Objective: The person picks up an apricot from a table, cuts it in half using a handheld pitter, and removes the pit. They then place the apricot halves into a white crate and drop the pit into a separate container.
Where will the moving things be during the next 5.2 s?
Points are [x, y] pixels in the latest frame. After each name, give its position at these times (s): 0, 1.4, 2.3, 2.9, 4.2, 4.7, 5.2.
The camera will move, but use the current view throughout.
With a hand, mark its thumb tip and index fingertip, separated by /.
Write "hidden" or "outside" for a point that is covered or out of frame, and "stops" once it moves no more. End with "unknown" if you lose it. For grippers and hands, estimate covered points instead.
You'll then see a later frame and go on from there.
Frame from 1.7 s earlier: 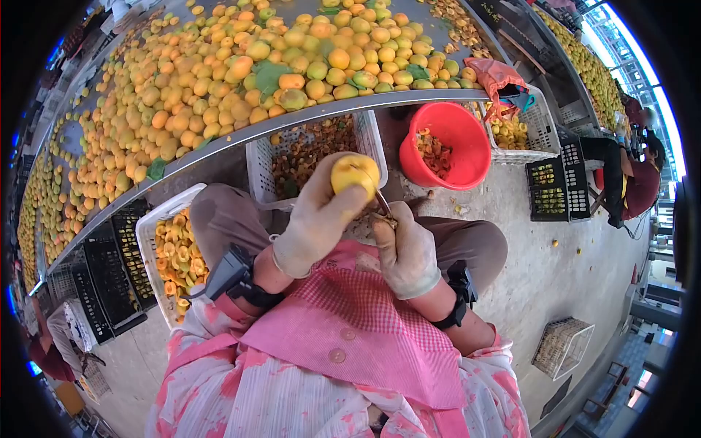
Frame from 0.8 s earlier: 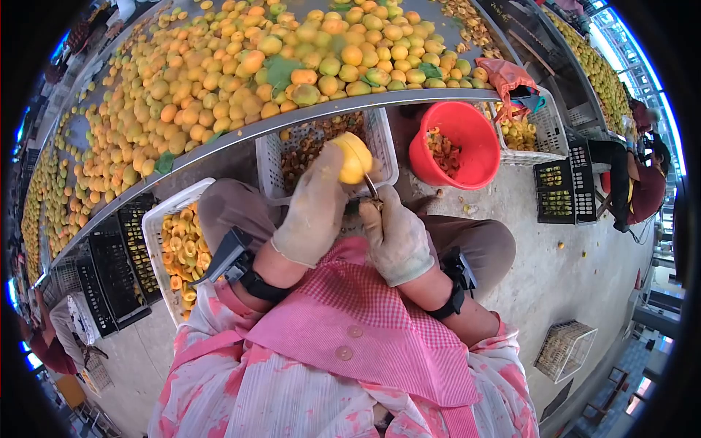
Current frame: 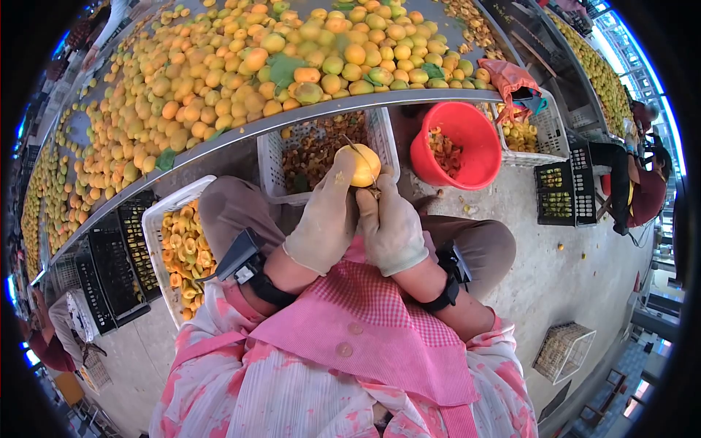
red-handled pitter knife with curved blade: [372, 188] [354, 185] [366, 222] [360, 237] [330, 210] [314, 189] [298, 178]
yellow-orange apricot: [360, 165] [342, 166] [341, 189] [334, 210] [312, 188] [300, 176] [285, 167]
apricot half: hidden hidden hidden [323, 216] [180, 241] [181, 225] [182, 210]
left hand: [336, 155]/[367, 159] [328, 156]/[345, 160] [361, 200]/[345, 187] [348, 223]/[338, 203] [180, 243]/[175, 239] [183, 211]/[178, 208] [177, 216]/[173, 210]
right hand: [359, 194]/[373, 182] [345, 196]/[358, 186] [331, 224]/[331, 167] [338, 251]/[322, 193] [313, 210]/[302, 170] [299, 196]/[296, 164] [284, 186]/[280, 159]

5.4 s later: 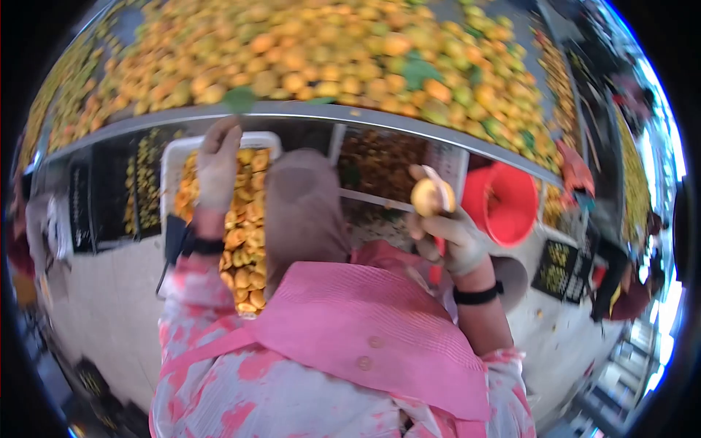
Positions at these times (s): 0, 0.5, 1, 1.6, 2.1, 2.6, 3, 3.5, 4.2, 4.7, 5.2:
red-handled pitter knife with curved blade: [440, 224] [458, 262] [534, 284] [559, 286] [537, 281] [538, 244] [530, 238] [555, 286] [526, 286] [540, 251] [503, 250]
yellow-orange apricot: [432, 197] [459, 230] [448, 230] [460, 252] [454, 253] [454, 268] [451, 270] [461, 249] [459, 250] [461, 262] [462, 241]
left hand: [236, 130]/[239, 120] [451, 244]/[455, 228] [450, 236]/[452, 220] [471, 277]/[469, 252] [469, 281]/[466, 253] [461, 296]/[463, 261] [454, 295]/[458, 265] [469, 273]/[471, 237] [466, 267]/[473, 235] [464, 287]/[479, 249] [467, 261]/[476, 217]
right hand: [431, 223]/[416, 177] [454, 260]/[453, 205] [532, 262]/[521, 251] [551, 255]/[551, 241] [518, 255]/[514, 242] [539, 222]/[529, 210] [526, 216]/[516, 212] [544, 252]/[545, 236] [511, 253]/[519, 247] [542, 229]/[537, 219] [492, 236]/[483, 219]

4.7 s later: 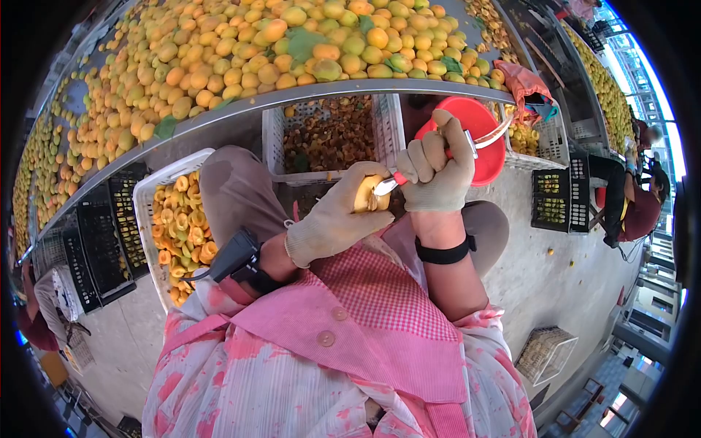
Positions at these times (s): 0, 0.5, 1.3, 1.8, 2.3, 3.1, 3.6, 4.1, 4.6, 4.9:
red-handled pitter knife with curved blade: [460, 149] [406, 162] [327, 160] [323, 157] [339, 147] [389, 164] [427, 170] [420, 160] [417, 149] [435, 161]
yellow-orange apricot: [371, 194] [338, 165] [259, 170] [191, 178] [209, 173] hidden hidden hidden hidden hidden
yellow-orange apricot: [275, 31] [275, 31] [275, 31] [275, 31] [275, 31] [275, 31] [275, 31] [274, 29] [336, 82] [387, 136]
brown apricot pit: [373, 203] hidden hidden [301, 172] [319, 165] [370, 153] hidden hidden hidden hidden
left hand: [387, 221]/[388, 174] [350, 183]/[342, 134] [265, 184]/[264, 151] [191, 185]/[193, 170] [205, 172]/[204, 174] [179, 135]/[181, 133] [270, 64]/[270, 62] [286, 31]/[262, 22] [347, 104]/[342, 59] [390, 156]/[387, 105]
right hand: [453, 124]/[434, 113] [382, 150]/[373, 139] [299, 169]/[297, 152] [297, 158]/[291, 144] [321, 148]/[311, 145] [380, 141]/[371, 146] [417, 156]/[414, 160] [415, 144]/[404, 139] [415, 131]/[393, 124] [410, 155]/[399, 129]

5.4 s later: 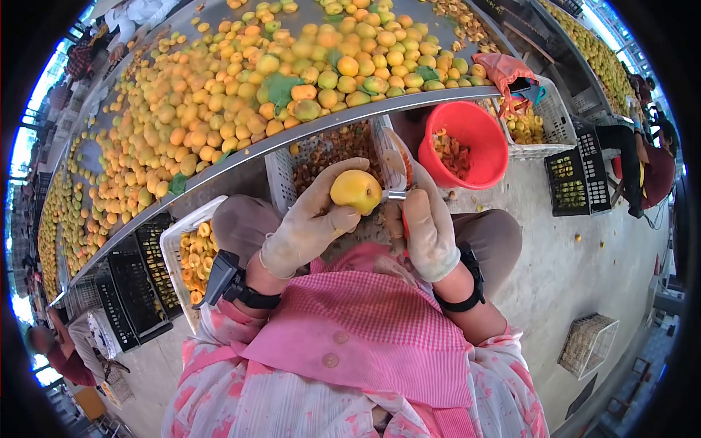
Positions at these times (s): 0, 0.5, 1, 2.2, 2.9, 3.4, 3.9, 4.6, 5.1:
red-handled pitter knife with curved blade: [403, 197] [400, 208] [385, 209] [390, 215] [390, 215] [388, 218] [386, 214] [377, 207] [381, 213]
yellow-orange apricot: [356, 193] [363, 211] [358, 191] [364, 196] [364, 197] [365, 195] [366, 191] [358, 191] [356, 189]
left hand: [360, 213]/[364, 170] [371, 233]/[371, 186] [373, 221]/[368, 170] [365, 214]/[373, 179] [385, 222]/[375, 178] [373, 214]/[367, 173] [361, 215]/[364, 176] [378, 217]/[349, 158] [354, 204]/[357, 171]
right hand: [421, 189]/[389, 156] [396, 214]/[392, 162] [412, 178]/[376, 236] [377, 229]/[395, 172] [366, 230]/[388, 166] [360, 229]/[383, 164] [361, 224]/[385, 163] [359, 223]/[381, 166] [367, 220]/[393, 170]

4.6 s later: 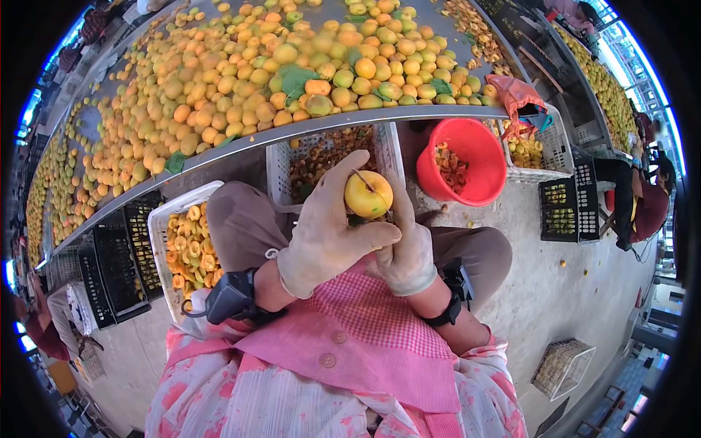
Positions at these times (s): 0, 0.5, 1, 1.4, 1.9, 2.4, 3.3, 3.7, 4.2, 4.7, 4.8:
red-handled pitter knife with curved blade: [386, 212] [387, 218] [386, 231] [386, 241] [395, 231] [374, 228] [349, 223] [378, 230] [461, 231] [519, 225] [522, 228]
yellow-orange apricot: [368, 194] [372, 192] [370, 209] [370, 216] [373, 203] [225, 197] [202, 213] [195, 218] [357, 178] [388, 205] [390, 207]
brown apricot pit: hidden hidden hidden hidden hidden hidden hidden hidden [353, 181] [383, 207] [385, 210]
left hand: [387, 222]/[366, 160] [363, 206]/[368, 174] [382, 223]/[378, 199] [375, 226]/[378, 206] [365, 218]/[375, 195] [223, 209]/[227, 198] [218, 283]/[218, 279] [199, 220]/[197, 205] [371, 199]/[374, 170] [408, 228]/[396, 204] [410, 230]/[395, 204]
right hand: [365, 226]/[394, 172] [372, 223]/[403, 177] [363, 238]/[376, 174] [361, 241]/[361, 193] [372, 235]/[372, 174] [356, 227]/[352, 183] [336, 204]/[325, 206] [370, 218]/[346, 224] [455, 223]/[441, 243] [489, 193]/[479, 221] [490, 193]/[481, 220]

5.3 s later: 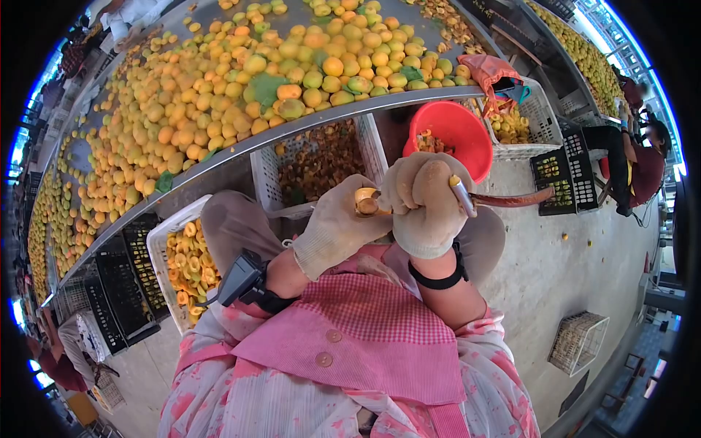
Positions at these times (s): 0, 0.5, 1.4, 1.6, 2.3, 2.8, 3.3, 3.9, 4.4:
red-handled pitter knife with curved blade: [463, 198] [458, 159] [418, 180] [391, 179] [377, 186] [410, 179] [436, 184] [435, 181] [398, 173]
yellow-orange apricot: [368, 201] [372, 219] [194, 228] [191, 270] hidden hidden hidden hidden hidden
greenish-yellow apricot: [291, 108] [291, 108] [291, 108] [291, 108] [291, 108] [291, 108] [291, 108] [293, 108] [322, 123]
brown apricot pit: [367, 206] [367, 224] hidden hidden hidden hidden hidden hidden hidden
left hand: [392, 223]/[374, 197] [389, 241]/[375, 209] [196, 238]/[201, 223] [195, 274]/[191, 266] [229, 304]/[230, 295] [186, 247]/[192, 246] [243, 166]/[248, 161] [296, 116]/[285, 96] [326, 136]/[319, 108]
right hand: [404, 179]/[417, 200] [440, 136]/[441, 176] [428, 134]/[435, 173] [396, 136]/[406, 174] [378, 146]/[387, 182] [404, 151]/[406, 187] [433, 158]/[432, 189] [428, 162]/[424, 190] [385, 161]/[367, 152]

